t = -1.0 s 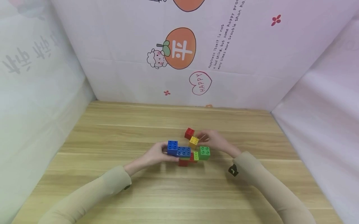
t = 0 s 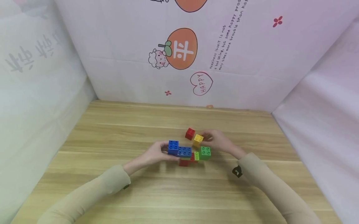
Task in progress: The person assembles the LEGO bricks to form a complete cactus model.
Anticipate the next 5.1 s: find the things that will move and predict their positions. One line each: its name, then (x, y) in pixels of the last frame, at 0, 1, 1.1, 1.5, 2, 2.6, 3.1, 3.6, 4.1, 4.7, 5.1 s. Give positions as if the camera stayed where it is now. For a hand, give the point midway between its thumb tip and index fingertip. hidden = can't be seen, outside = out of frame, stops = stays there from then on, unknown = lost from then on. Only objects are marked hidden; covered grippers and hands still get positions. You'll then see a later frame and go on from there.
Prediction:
yellow square LEGO brick: (198, 140) (201, 133) (200, 133) (196, 139) (193, 144) (190, 147) stops
right hand: (204, 141) (207, 135) (207, 135) (203, 140) (200, 145) (196, 148) (196, 148) stops

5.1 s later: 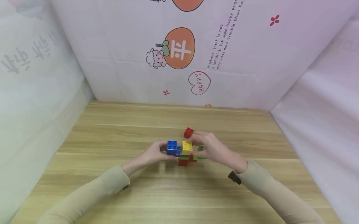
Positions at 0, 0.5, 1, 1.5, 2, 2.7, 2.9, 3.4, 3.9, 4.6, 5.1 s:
right hand: (193, 149) (193, 149) (194, 149) (200, 137) (201, 131) (199, 131) (197, 133) (194, 134) (196, 133) (200, 130) (200, 129)

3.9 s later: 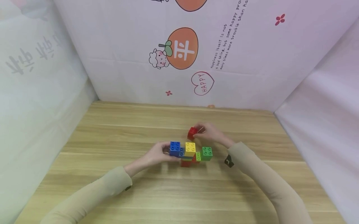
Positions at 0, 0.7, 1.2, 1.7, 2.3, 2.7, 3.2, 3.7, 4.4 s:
red square LEGO brick: (192, 133) (195, 130) (196, 129) (195, 133) (196, 136) (195, 139) (194, 141) (194, 143) (193, 144)
right hand: (199, 134) (202, 131) (203, 130) (203, 133) (202, 136) (202, 139) (201, 142) (200, 143) (200, 146)

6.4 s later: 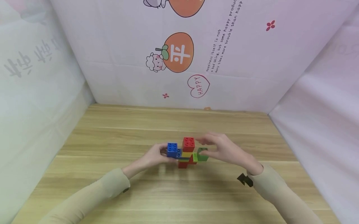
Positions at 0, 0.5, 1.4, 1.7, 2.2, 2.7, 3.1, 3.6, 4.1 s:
yellow square LEGO brick: (187, 154) (187, 154) (186, 152) (186, 148) (184, 141) (184, 134) (182, 134) (181, 134) (180, 139)
red square LEGO brick: (188, 144) (189, 144) (188, 141) (186, 136) (185, 129) (184, 123) (183, 124) (181, 125) (181, 131)
multicolored LEGO cactus model: (184, 159) (184, 159) (184, 157) (184, 154) (184, 149) (183, 143) (181, 143) (181, 144) (179, 149)
blue square LEGO brick: (172, 149) (172, 149) (172, 147) (171, 143) (171, 137) (171, 132) (170, 133) (169, 134) hidden
green square LEGO brick: (203, 154) (203, 154) (203, 153) (202, 150) (201, 146) (199, 141) (197, 141) (196, 141) (190, 144)
left hand: (181, 156) (182, 155) (175, 148) (175, 144) (174, 137) (174, 131) (173, 131) (172, 134) unknown
right hand: (203, 148) (209, 153) (210, 153) (209, 150) (208, 144) (207, 139) (205, 139) (204, 139) (204, 143)

